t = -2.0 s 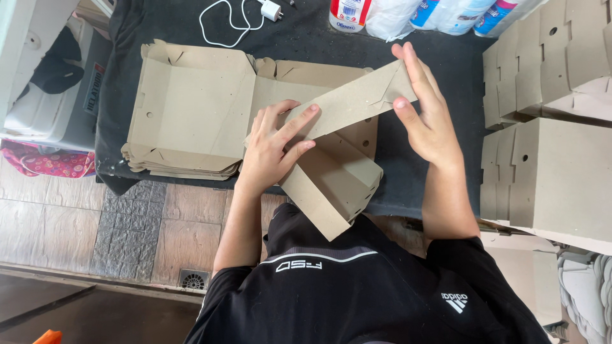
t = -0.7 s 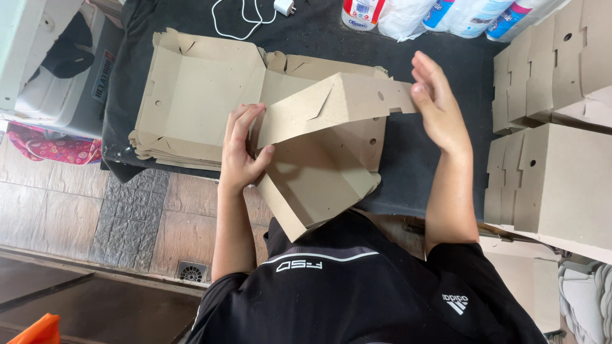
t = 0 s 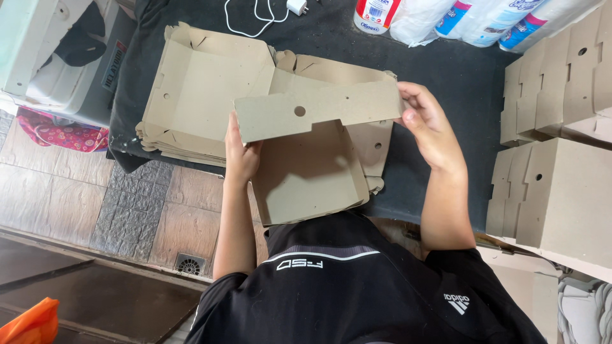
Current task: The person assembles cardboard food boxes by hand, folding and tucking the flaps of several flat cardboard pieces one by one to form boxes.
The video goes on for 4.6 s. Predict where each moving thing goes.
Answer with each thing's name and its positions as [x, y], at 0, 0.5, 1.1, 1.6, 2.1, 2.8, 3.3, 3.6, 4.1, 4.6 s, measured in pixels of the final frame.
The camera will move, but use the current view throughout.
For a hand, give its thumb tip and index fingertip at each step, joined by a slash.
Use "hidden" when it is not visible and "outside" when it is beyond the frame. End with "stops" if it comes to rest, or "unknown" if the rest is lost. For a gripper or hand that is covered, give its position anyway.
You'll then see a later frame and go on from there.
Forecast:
brown cardboard food box: [311, 141] [312, 130] [312, 124] [311, 123] [306, 126] [322, 112] [314, 119] stops
left hand: [256, 137]/[247, 119] [260, 105]/[256, 89] [261, 101]/[264, 96] [263, 103]/[266, 95] [263, 104]/[263, 95] [285, 112]/[277, 66] [254, 140]/[271, 112] [265, 154]/[275, 130] [277, 181]/[281, 150] [273, 172]/[281, 156]
right hand: [406, 111]/[396, 85] [391, 103]/[397, 68] [390, 78]/[390, 55] [388, 74]/[389, 55] [370, 85]/[385, 61] [379, 124]/[390, 85] [369, 160]/[391, 133] [368, 169]/[378, 156] [380, 165]/[376, 160] [351, 161]/[362, 158]

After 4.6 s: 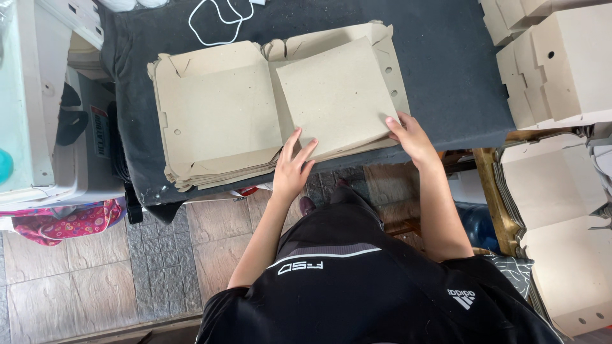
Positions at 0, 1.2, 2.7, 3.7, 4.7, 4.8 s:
brown cardboard food box: [336, 97] [427, 87] outside outside stops
left hand: [313, 161]/[317, 142] [359, 115]/[354, 96] [568, 42]/[563, 6] [530, 72]/[533, 49] [406, 118]/[406, 103] [396, 131]/[396, 114]
right hand: [385, 117]/[388, 112] [461, 156]/[465, 130] [597, 119]/outside [561, 116]/[566, 116] [434, 110]/[431, 111] [427, 112]/[423, 113]

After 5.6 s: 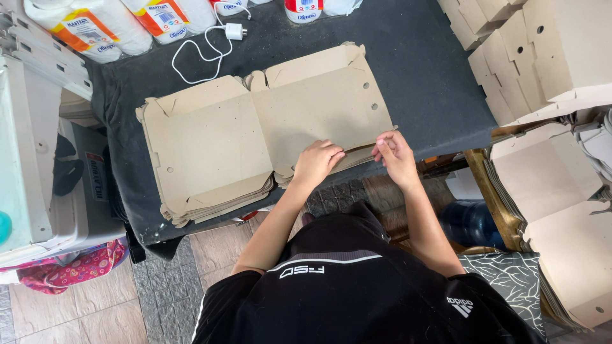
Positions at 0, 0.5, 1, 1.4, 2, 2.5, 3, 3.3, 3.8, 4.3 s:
brown cardboard food box: [263, 129] [261, 130] [261, 135] [261, 134] [262, 137] stops
left hand: [343, 155]/[341, 154] [337, 153]/[338, 150] [341, 167]/[339, 159] [343, 156]/[344, 150] [331, 151]/[335, 146] [341, 167]/[343, 161] [352, 152]/[350, 144] [361, 117]/[355, 123] [350, 112]/[353, 122] [355, 121]/[358, 130]
right hand: [381, 141]/[378, 140] [381, 133]/[388, 125] [375, 131]/[378, 111] [384, 136]/[384, 115] [383, 135]/[378, 123] [380, 140]/[381, 113] [373, 147]/[373, 122] [363, 160]/[367, 131] [362, 164]/[371, 157] [368, 153]/[381, 153]

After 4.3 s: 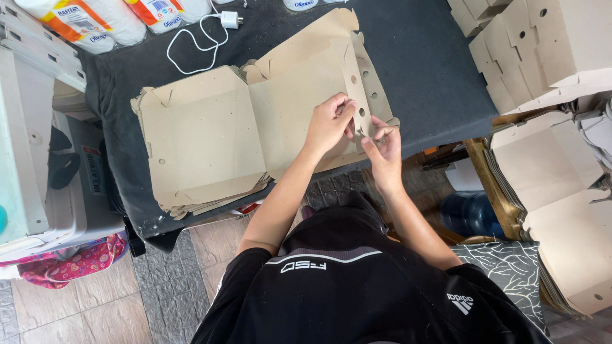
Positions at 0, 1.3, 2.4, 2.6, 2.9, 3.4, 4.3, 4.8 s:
brown cardboard food box: [258, 126] [258, 122] [262, 120] [269, 112] [281, 97] [290, 94] [296, 99] [297, 101]
left hand: [354, 104]/[356, 114] [361, 106]/[359, 101] [363, 71]/[361, 71] [363, 53]/[358, 54] [377, 44]/[370, 45] [388, 58]/[381, 58] [393, 78]/[382, 76] [393, 79]/[382, 76]
right hand: [367, 138]/[380, 138] [373, 130]/[372, 132] [390, 49]/[386, 48] [391, 25]/[379, 28] outside [384, 2]/[359, 11] [384, 48]/[363, 35] [384, 53]/[366, 39]

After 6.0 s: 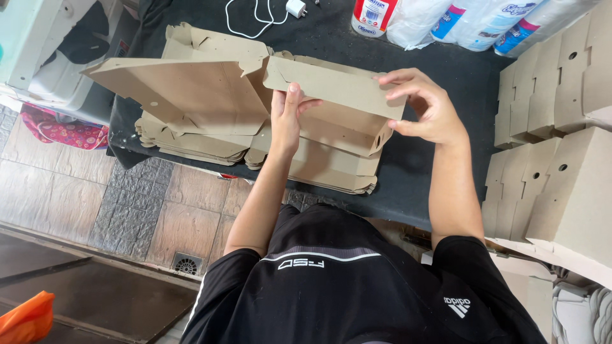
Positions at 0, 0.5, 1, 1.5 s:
brown cardboard food box: [268, 107] [268, 112] [265, 114] [260, 121]
left hand: [294, 91]/[293, 77] [305, 107]/[315, 111] [305, 115]/[310, 120] [310, 121]/[310, 135]
right hand: [384, 124]/[386, 96] [377, 140]/[357, 105] [299, 78]/[292, 72] [241, 97]/[253, 84]

